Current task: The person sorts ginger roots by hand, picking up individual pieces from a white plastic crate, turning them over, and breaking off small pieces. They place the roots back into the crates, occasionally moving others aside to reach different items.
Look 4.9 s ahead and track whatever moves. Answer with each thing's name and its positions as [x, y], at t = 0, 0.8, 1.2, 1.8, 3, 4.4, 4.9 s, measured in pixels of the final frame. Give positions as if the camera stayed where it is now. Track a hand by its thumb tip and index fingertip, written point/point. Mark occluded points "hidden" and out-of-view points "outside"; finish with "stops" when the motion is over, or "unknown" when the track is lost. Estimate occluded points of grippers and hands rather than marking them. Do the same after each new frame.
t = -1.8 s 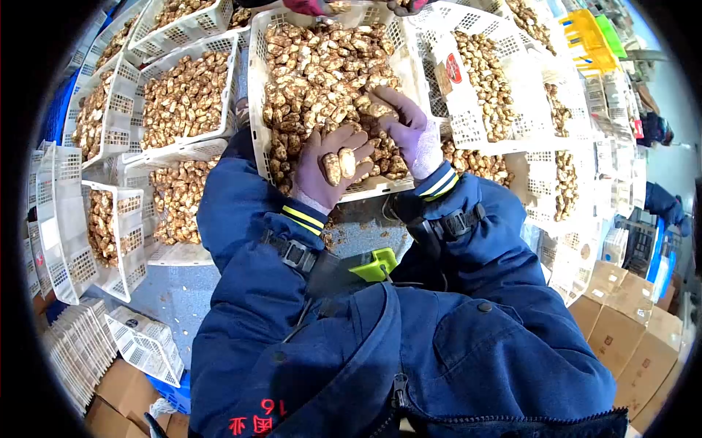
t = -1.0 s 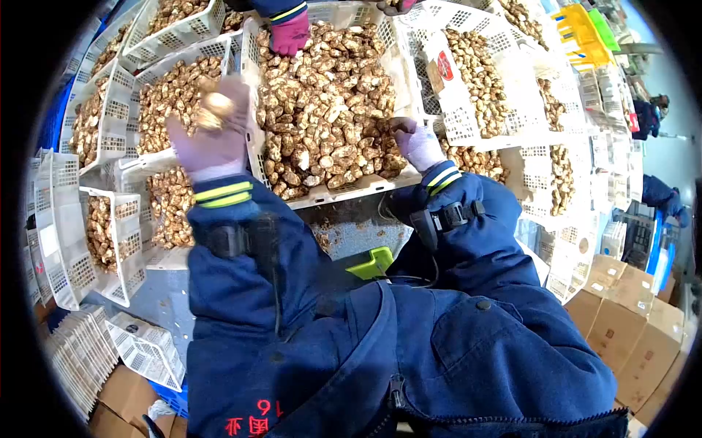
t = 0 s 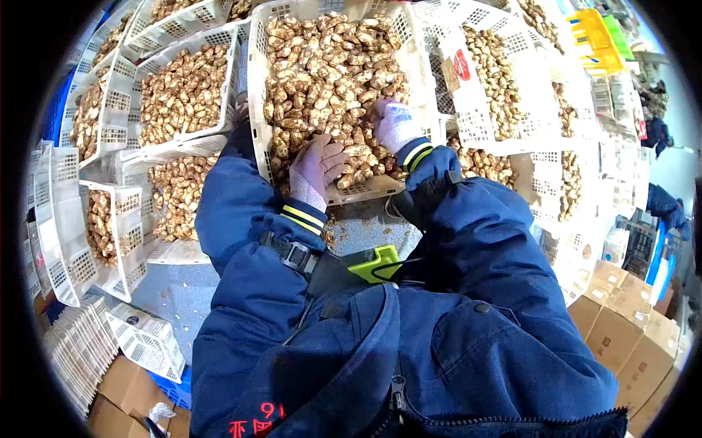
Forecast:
handful of ginger roots: hidden [336, 165] [332, 162] [325, 156] [333, 159] [344, 157] [305, 131]
left hand: [319, 140]/[330, 138] [332, 140]/[339, 133] [320, 132]/[330, 138] [316, 128]/[333, 137] [329, 138]/[346, 129] [311, 122]/[356, 122] [266, 110]/[294, 91]
right hand: [377, 123]/[377, 115] [348, 116]/[343, 108] [355, 93]/[356, 85] [340, 96]/[340, 90] [319, 102]/[305, 85] [382, 127]/[374, 109] [422, 108]/[417, 101]

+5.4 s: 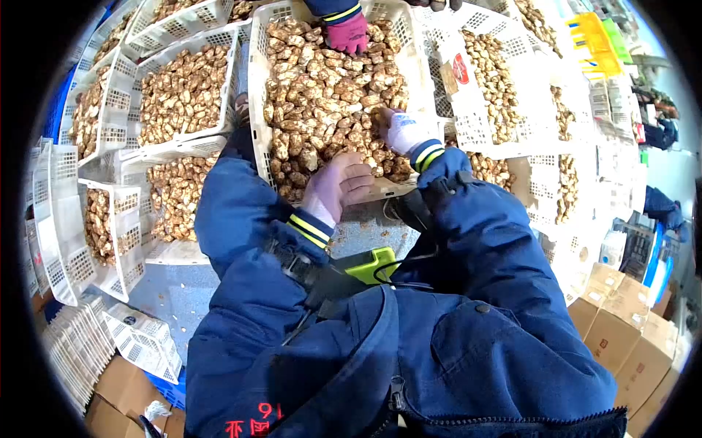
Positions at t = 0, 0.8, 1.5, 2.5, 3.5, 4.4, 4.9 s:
small bunch of ginger roots: hidden hidden [343, 142] [330, 169] [344, 173] [341, 177] [339, 180]
left hand: [344, 158]/[356, 156] [340, 156]/[344, 149] [344, 152]/[344, 125] [338, 162]/[338, 142] [345, 148]/[353, 141] [330, 139]/[366, 139] [358, 170]/[363, 143]
right hand: [382, 127]/[381, 117] [330, 114]/[328, 103] [422, 134]/[407, 119] [384, 152]/[383, 142] [372, 120]/[369, 111] [356, 175]/[341, 164] [351, 167]/[344, 146]

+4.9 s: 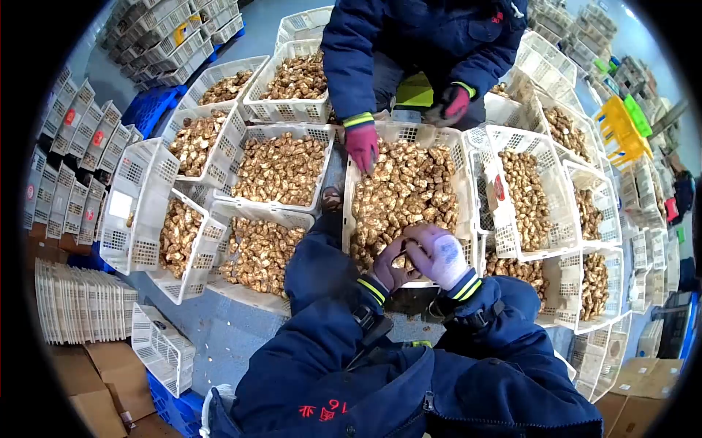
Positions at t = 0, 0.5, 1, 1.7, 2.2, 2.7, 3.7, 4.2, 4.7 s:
white plastic crate of ginger: [407, 199] [407, 199] [407, 199] [414, 207] [418, 212] [421, 204] [416, 205] stops
small bunch of ginger roots: [404, 261] [321, 114] hidden hidden hidden hidden hidden hidden hidden
left hand: [417, 255]/[423, 238] [333, 115]/[323, 109] [393, 253]/[395, 252] [397, 286]/[404, 281] [410, 292]/[416, 288] [410, 281]/[416, 277] [410, 282]/[415, 267] [409, 261]/[409, 261] [416, 232]/[421, 224]
right hand: [414, 249]/[411, 236] [438, 237]/[437, 231] [433, 268]/[436, 268] [433, 293]/[431, 287] [443, 290]/[447, 286] [447, 282]/[443, 275] [443, 277]/[439, 267] [433, 222]/[434, 215] [450, 227]/[442, 223]

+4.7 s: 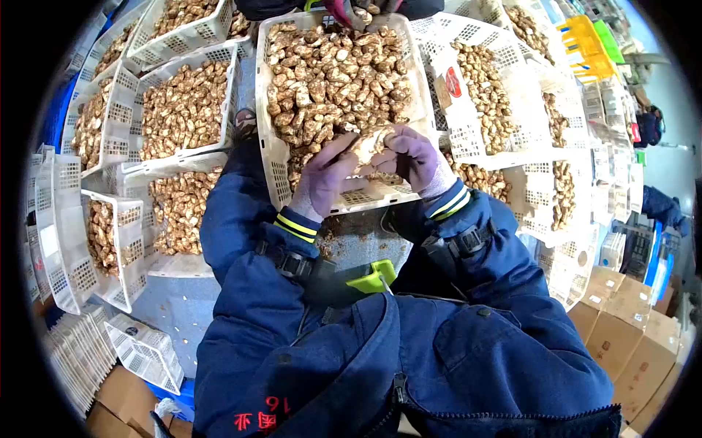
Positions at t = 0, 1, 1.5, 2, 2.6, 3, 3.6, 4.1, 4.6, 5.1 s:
large pale ginger root: [367, 148] [339, 149] [343, 148] [345, 155] [349, 162] [346, 171] [362, 174] [374, 159] [217, 80] hidden
left hand: [348, 153]/[355, 139] [336, 154]/[346, 146] [353, 161]/[355, 158] [320, 154]/[349, 135] [344, 159]/[357, 152] [326, 161]/[355, 160] [352, 180]/[360, 168] [346, 168]/[352, 155] [215, 91]/[221, 82] [332, 146]/[353, 151]
right hand: [397, 140]/[385, 134] [353, 166]/[344, 152] [363, 164]/[355, 158] [404, 130]/[386, 128] [383, 142]/[377, 140] [369, 158]/[361, 137] [364, 142]/[363, 148] [395, 139]/[381, 124] [387, 149]/[380, 135] [405, 122]/[379, 126]

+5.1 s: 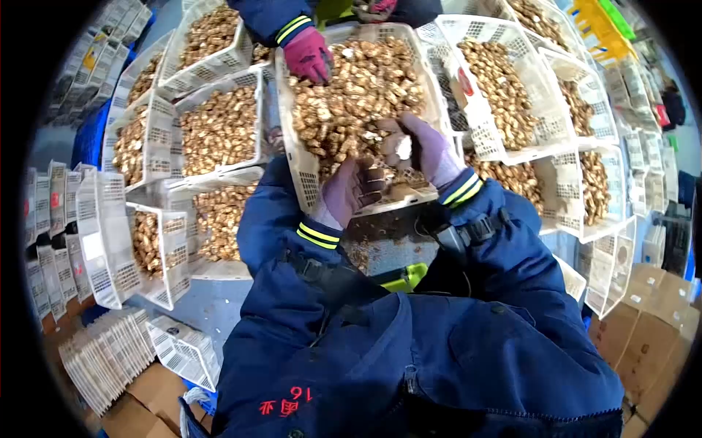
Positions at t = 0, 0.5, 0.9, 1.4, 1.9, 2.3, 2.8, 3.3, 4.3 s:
left hand: [344, 153]/[367, 156] [356, 175]/[374, 173] [340, 157]/[351, 158] [320, 140]/[331, 140] [313, 153]/[323, 152] [331, 150]/[343, 151] [372, 187]/[348, 184] [369, 184]/[351, 172] [385, 179]/[383, 172]
right hand: [405, 123]/[383, 130] [389, 149]/[385, 149] [385, 180]/[391, 181] [394, 180]/[396, 177] [370, 143]/[372, 136] [373, 149]/[375, 133] [452, 142]/[450, 135] [464, 140]/[461, 130] [457, 138]/[455, 131]

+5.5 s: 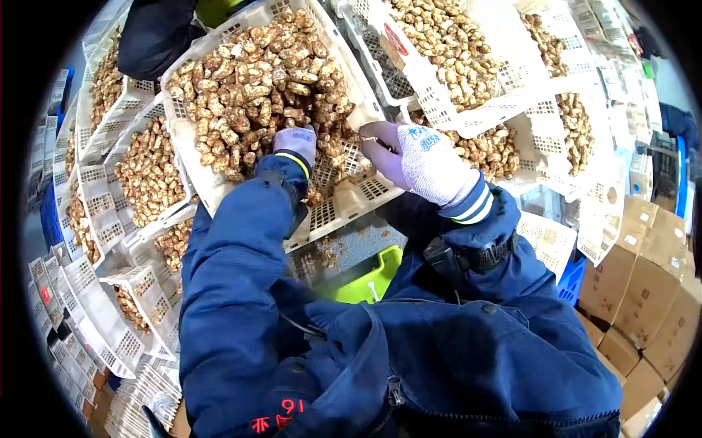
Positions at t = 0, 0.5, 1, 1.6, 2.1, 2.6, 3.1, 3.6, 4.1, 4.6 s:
few brown ginger roots: hidden hidden hidden hidden hidden [254, 157] [265, 170] [275, 181] [276, 239] [277, 235]
left hand: [304, 143]/[304, 134] [299, 147]/[298, 144] [273, 151]/[263, 133] [318, 148]/[310, 142] [317, 147]/[311, 142] [240, 135]/[266, 107] [328, 150]/[328, 129] [268, 165]/[270, 145] [271, 219]/[278, 200] [245, 222]/[269, 194]
right hand: [372, 150]/[367, 136] [359, 153]/[358, 140] [352, 159]/[354, 146] [360, 155]/[358, 143] [359, 154]/[360, 143] [372, 144]/[370, 130] [367, 146]/[365, 133] [350, 143]/[351, 129] [315, 92]/[314, 74] [252, 235]/[226, 229]

